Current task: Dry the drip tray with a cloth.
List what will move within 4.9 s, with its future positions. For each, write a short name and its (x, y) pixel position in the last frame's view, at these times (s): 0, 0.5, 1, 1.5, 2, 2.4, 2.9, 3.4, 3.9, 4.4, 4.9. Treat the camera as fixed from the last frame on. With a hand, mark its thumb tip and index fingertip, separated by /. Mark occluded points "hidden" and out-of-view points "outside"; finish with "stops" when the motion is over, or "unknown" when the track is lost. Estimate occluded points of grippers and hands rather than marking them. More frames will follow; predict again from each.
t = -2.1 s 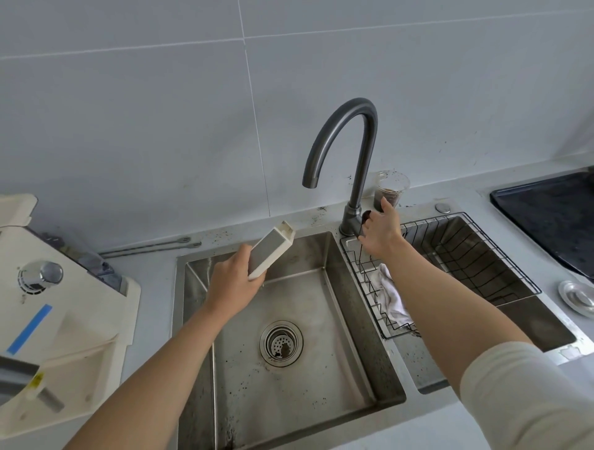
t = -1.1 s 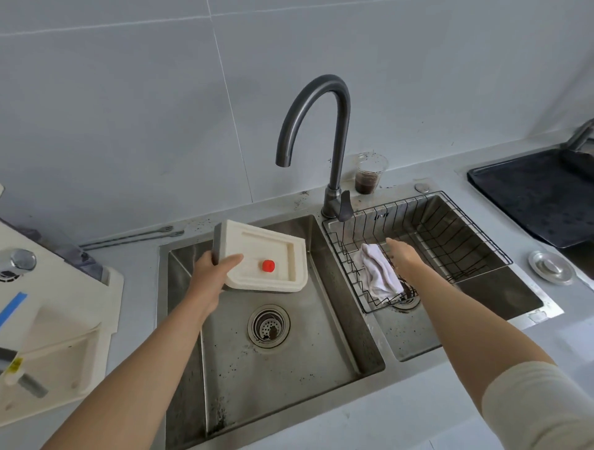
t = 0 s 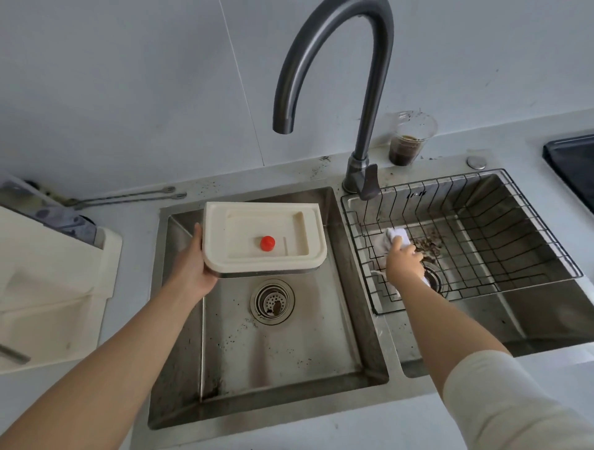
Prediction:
cream drip tray with red float: (265, 238) (268, 243) (263, 250) (266, 233) (251, 232) (250, 236) (267, 253) (247, 228) (229, 221) (243, 227) (239, 225)
white cloth: (399, 249) (387, 224) (238, 223) (208, 261) (270, 258) (302, 249) (211, 223) (256, 203) (281, 227) (261, 220) (237, 223)
left hand: (199, 224)/(223, 224) (206, 235)/(227, 235) (206, 228)/(233, 229) (202, 224)/(235, 241) (191, 219)/(215, 221) (189, 219)/(205, 226) (209, 217)/(224, 221) (187, 211)/(199, 219) (168, 210)/(181, 214) (186, 209)/(200, 215) (183, 201)/(201, 215)
right hand: (396, 267)/(402, 241) (390, 220)/(383, 212) (264, 225)/(238, 190) (246, 262)/(204, 255) (289, 264)/(264, 261) (321, 259)/(295, 249) (246, 217)/(203, 197) (302, 240)/(262, 206) (301, 232)/(284, 211) (275, 215)/(263, 218) (251, 227)/(244, 222)

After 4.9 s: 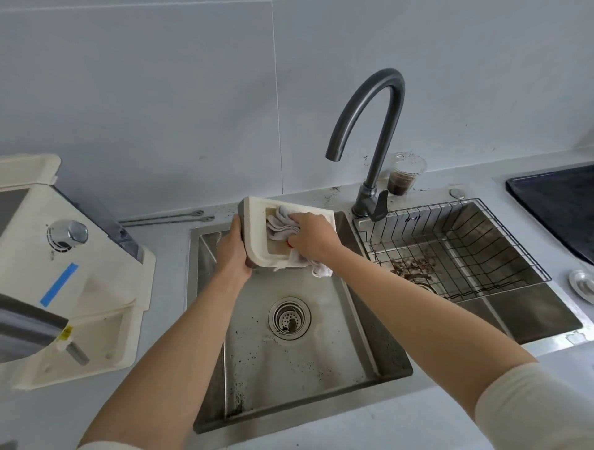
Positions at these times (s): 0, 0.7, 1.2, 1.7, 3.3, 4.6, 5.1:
cream drip tray with red float: (285, 235) (287, 247) (286, 241) (283, 239) (274, 209) (285, 250) (273, 258)
white cloth: (286, 232) (284, 252) (288, 236) (316, 248) (262, 230) (350, 231) (304, 224)
left hand: (238, 214)/(254, 226) (242, 223)/(254, 236) (238, 223)/(250, 229) (237, 223)/(250, 228) (228, 222)/(258, 214) (233, 228)/(254, 236) (255, 224)/(265, 241)
right hand: (296, 236)/(287, 233) (303, 244)/(273, 250) (303, 234)/(281, 222) (316, 242)/(325, 247) (283, 254)/(267, 222) (353, 224)/(337, 209) (304, 222)/(291, 205)

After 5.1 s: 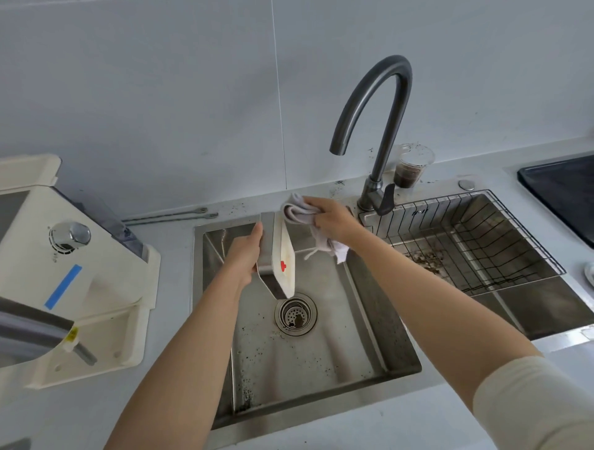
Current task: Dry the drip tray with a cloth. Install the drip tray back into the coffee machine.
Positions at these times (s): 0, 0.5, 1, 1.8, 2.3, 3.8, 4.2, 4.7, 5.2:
cream drip tray with red float: (278, 255) (288, 268) (273, 249) (277, 231) (304, 236) (255, 319) (180, 421) outside outside
white cloth: (308, 221) (266, 237) (289, 269) (422, 255) (407, 256) (407, 272) stops
left hand: (258, 221)/(269, 238) (246, 219)/(275, 232) (266, 226)/(263, 238) (244, 248)/(250, 230) (273, 250)/(277, 233) (199, 331)/(207, 312) (107, 446)/(119, 433) outside outside
right hand: (308, 218)/(295, 201) (286, 235)/(258, 226) (294, 264)/(277, 267) (428, 246)/(429, 241) (418, 255)/(415, 253) (307, 303)/(293, 299) (242, 394)/(222, 399) outside outside

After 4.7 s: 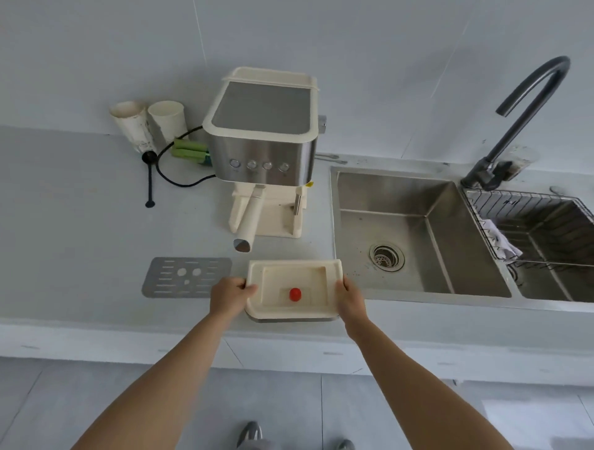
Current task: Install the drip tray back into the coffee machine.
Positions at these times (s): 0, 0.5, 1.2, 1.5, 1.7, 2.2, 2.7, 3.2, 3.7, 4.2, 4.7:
slotted metal drip grate: (187, 277) (187, 277) (187, 277) (188, 277) (188, 279) (176, 309) (171, 309) (199, 286) (280, 293) (288, 292) (292, 289)
left hand: (253, 287)/(239, 298) (246, 291)/(229, 299) (160, 277)/(142, 274) (157, 289)/(158, 272) (156, 296)/(158, 279) (131, 325)/(125, 330) (132, 329)/(138, 327) (157, 305)/(162, 303) (243, 295)/(233, 317) (254, 293)/(235, 314) (258, 290)/(237, 308)
right hand: (340, 284)/(333, 291) (331, 294)/(319, 283) (215, 291)/(225, 261) (191, 304)/(203, 271) (191, 312)/(205, 279) (197, 334)/(195, 317) (215, 314)/(216, 320) (230, 290)/(234, 291) (308, 298)/(322, 305) (314, 297)/(328, 299) (316, 296)/(333, 298)

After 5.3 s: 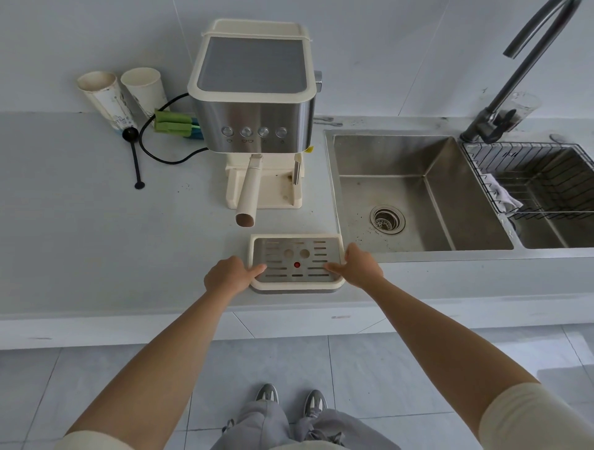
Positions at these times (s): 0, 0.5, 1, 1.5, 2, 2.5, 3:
cream drip tray with red float: (297, 264) (296, 262) (293, 257) (267, 220) (262, 206) (263, 204) (266, 194)
slotted metal drip grate: (297, 260) (296, 260) (292, 255) (267, 216) (261, 202) (263, 200) (266, 190)
left hand: (264, 261)/(240, 278) (279, 295)/(261, 258) (266, 288)/(256, 248) (241, 249)/(228, 217) (238, 233)/(228, 202) (239, 229)/(227, 202) (240, 217)/(225, 189)
right hand: (325, 265)/(345, 258) (319, 292)/(329, 250) (313, 288)/(327, 245) (287, 246)/(300, 212) (279, 228)/(291, 197) (279, 225)/(290, 194) (281, 215)/(293, 184)

